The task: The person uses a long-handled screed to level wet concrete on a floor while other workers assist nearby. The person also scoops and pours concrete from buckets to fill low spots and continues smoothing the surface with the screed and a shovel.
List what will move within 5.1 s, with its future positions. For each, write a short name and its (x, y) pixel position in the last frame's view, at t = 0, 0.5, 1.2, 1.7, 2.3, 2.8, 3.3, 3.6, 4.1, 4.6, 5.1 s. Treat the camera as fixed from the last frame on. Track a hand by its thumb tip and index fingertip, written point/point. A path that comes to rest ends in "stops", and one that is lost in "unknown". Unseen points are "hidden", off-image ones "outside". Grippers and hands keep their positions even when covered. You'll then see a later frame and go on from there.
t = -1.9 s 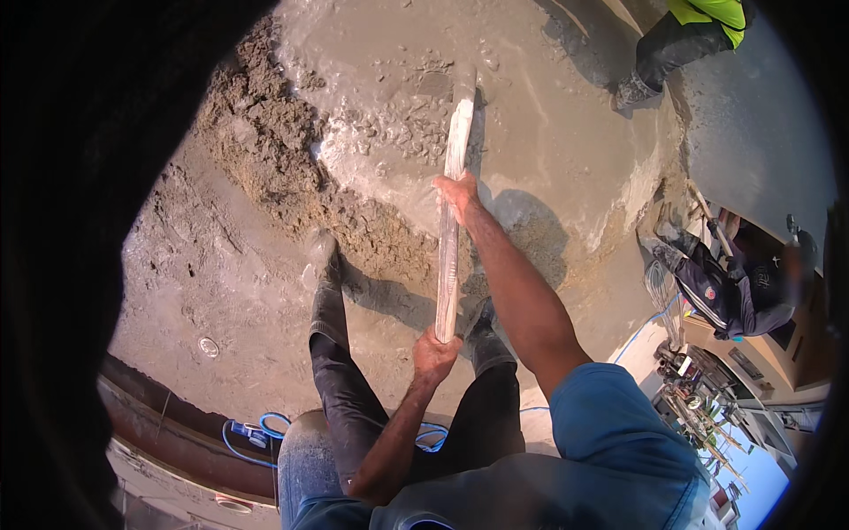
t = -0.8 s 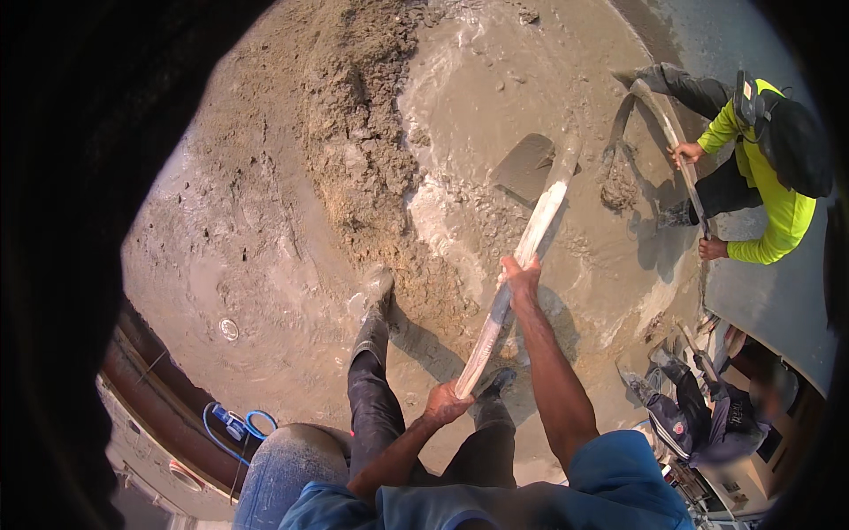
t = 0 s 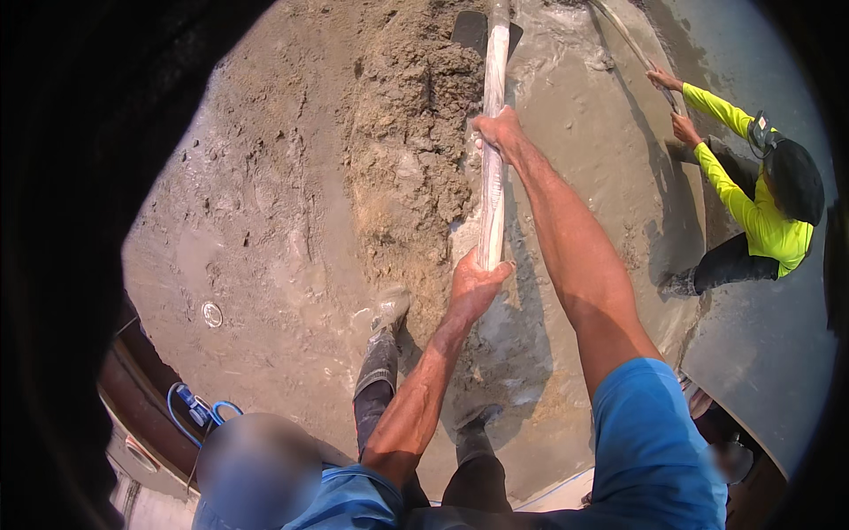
long wooden-handled hoe: (494, 119) (506, 228) (551, 270) (491, 273) (588, 298) (549, 310) (558, 378) (561, 341) (628, 279) (556, 361) (537, 387)
left hand: (511, 264)/(502, 252) (520, 369)/(502, 353) (496, 407)/(485, 397) (511, 415)/(504, 413) (529, 430)/(522, 414) (499, 433)/(493, 422) (465, 492)/(451, 482) (508, 447)/(492, 435) (558, 363)/(549, 344) (489, 450)/(481, 440) (454, 479)/(443, 468)
right hand: (474, 122)/(488, 119) (486, 234)/(493, 225) (525, 290)/(539, 275) (473, 287)/(481, 276) (566, 313)/(577, 300) (531, 312)/(533, 306) (534, 392)/(540, 386) (541, 328)/(541, 329) (613, 262)/(612, 265) (541, 351)/(542, 351) (519, 377)/(519, 379)

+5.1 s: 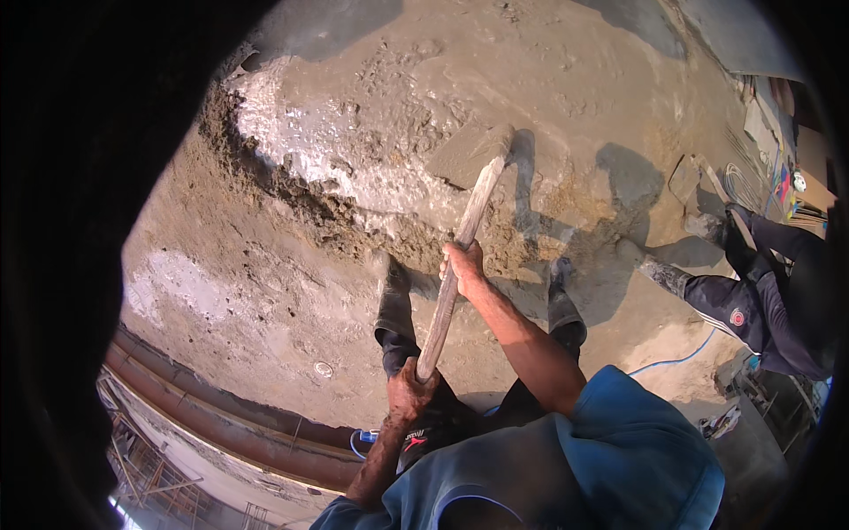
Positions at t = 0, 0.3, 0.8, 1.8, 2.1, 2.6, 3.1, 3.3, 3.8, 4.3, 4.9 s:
long wooden-handled hoe: (464, 238) (484, 178) (546, 160) (490, 255) (501, 215) (532, 225) (467, 300) (468, 326) (519, 397) hidden hidden
left hand: (436, 373)/(421, 367) (453, 287)/(434, 277) (514, 257)/(498, 246) (443, 366)/(425, 358) (478, 324)/(460, 319) (296, 332)/(296, 333) (255, 414)/(262, 418) (299, 412)/(295, 405) (274, 399)/(275, 396) (319, 433)/(316, 429) (288, 422)/(278, 409)
right hand: (445, 244)/(453, 244) (470, 165)/(475, 166) (524, 163)/(530, 164) (467, 265)/(472, 266) (483, 220)/(490, 220) (529, 265)/(540, 247) (483, 349)/(494, 337) (487, 368)/(494, 353) (510, 419)/(510, 409) (521, 415)/(520, 405) (513, 407)/(513, 398)

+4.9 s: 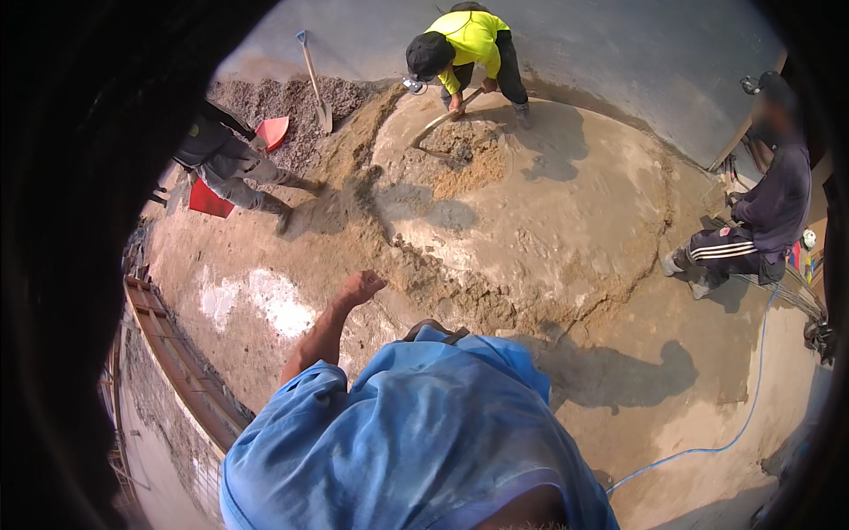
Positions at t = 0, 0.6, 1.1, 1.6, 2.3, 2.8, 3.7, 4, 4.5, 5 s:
long wooden-handled hoe: hidden hidden (509, 333) hidden hidden (463, 281) (423, 250) (416, 241) (408, 234) (415, 242)
left hand: (383, 283)/(375, 285) (350, 340)/(346, 347) (328, 255)/(324, 262) (303, 257)/(302, 265) (307, 258)/(305, 266) (326, 285)/(325, 295) (290, 233)/(290, 237) (362, 143)/(373, 138) (428, 80)/(439, 69) (455, 83)/(463, 74)
right hand: (537, 392)/(537, 388) (529, 367)/(531, 365) (490, 355)/(495, 355) (479, 360)/(486, 361) (474, 355)/(481, 358) (472, 312)/(481, 314) (422, 268)/(432, 270) (419, 254)/(426, 254) (407, 246)/(424, 248) (408, 245)/(418, 250)

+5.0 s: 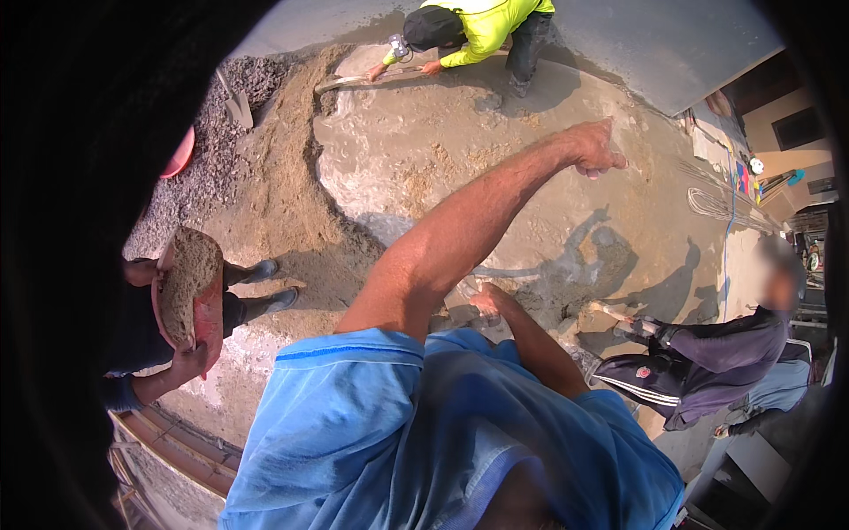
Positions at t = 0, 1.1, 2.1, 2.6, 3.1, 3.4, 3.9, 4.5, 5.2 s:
long wooden-handled hoe: (475, 294) (467, 292) (447, 294) (452, 294) (454, 308) (452, 314) (458, 310) (454, 307) (460, 320)
left hand: (623, 168)/(601, 127) (349, 308)/(346, 308) (278, 276)/(278, 277) (282, 296)/(283, 294) (303, 305)/(304, 304) (297, 308)/(297, 305) (303, 306)/(303, 304) (307, 315)/(308, 316) (303, 295)/(303, 294)
right hand: (473, 303)/(479, 300) (471, 305)/(480, 296) (441, 312)/(450, 313) (446, 319)/(450, 319) (453, 336)/(456, 334) (446, 341)/(454, 339) (454, 341)/(462, 339) (452, 337)/(467, 336) (458, 357)/(467, 362)

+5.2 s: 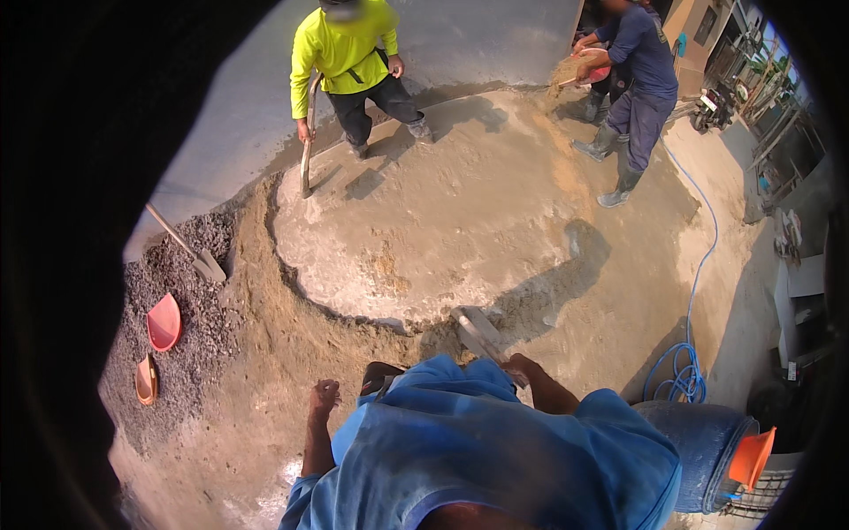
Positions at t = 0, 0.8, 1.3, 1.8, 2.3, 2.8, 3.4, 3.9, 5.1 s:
long wooden-handled hoe: (480, 338) (452, 328) (397, 316) (354, 320) (385, 326) (428, 381) hidden hidden (381, 441)
left hand: (336, 384)/(336, 384) (307, 386)/(308, 388) (296, 401)/(299, 405) (237, 368)/(239, 370) (248, 381)/(251, 382) (252, 342)/(252, 341) (247, 309)/(250, 307) (245, 308)/(246, 306) (306, 289)/(311, 283)
right hand: (497, 367)/(507, 370) (474, 348)/(482, 345) (423, 333)/(431, 329) (372, 344)/(383, 341) (396, 351)/(402, 357) (415, 398)/(414, 402) (369, 446)/(374, 449) (330, 456)/(332, 468) (365, 439)/(357, 443)

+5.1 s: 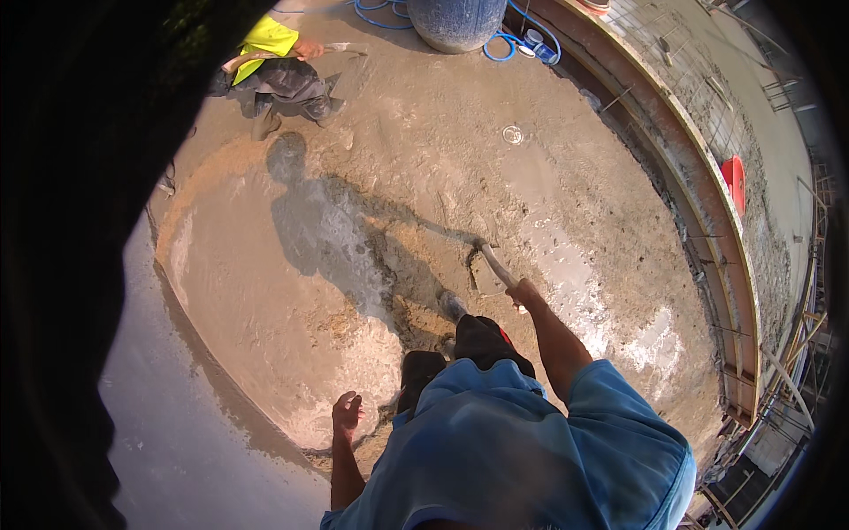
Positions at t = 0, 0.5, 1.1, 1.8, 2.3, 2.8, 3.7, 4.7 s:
long wooden-handled hoe: (500, 272) (504, 277) (509, 280) (538, 289) (510, 277) (535, 278) (602, 264) (466, 274)
left hand: (357, 397)/(354, 393) (359, 359)/(355, 353) (413, 367)/(406, 361) (539, 306)/(520, 295) (510, 303)/(496, 302) (533, 301)/(528, 302) (585, 290)/(577, 279) (451, 331)/(439, 323)
right hand: (505, 289)/(513, 296) (509, 299)/(512, 306) (514, 301)/(514, 305) (532, 319)/(528, 324) (562, 335)/(558, 337) (571, 335)/(564, 337) (590, 263)/(589, 269) (454, 279)/(454, 283)

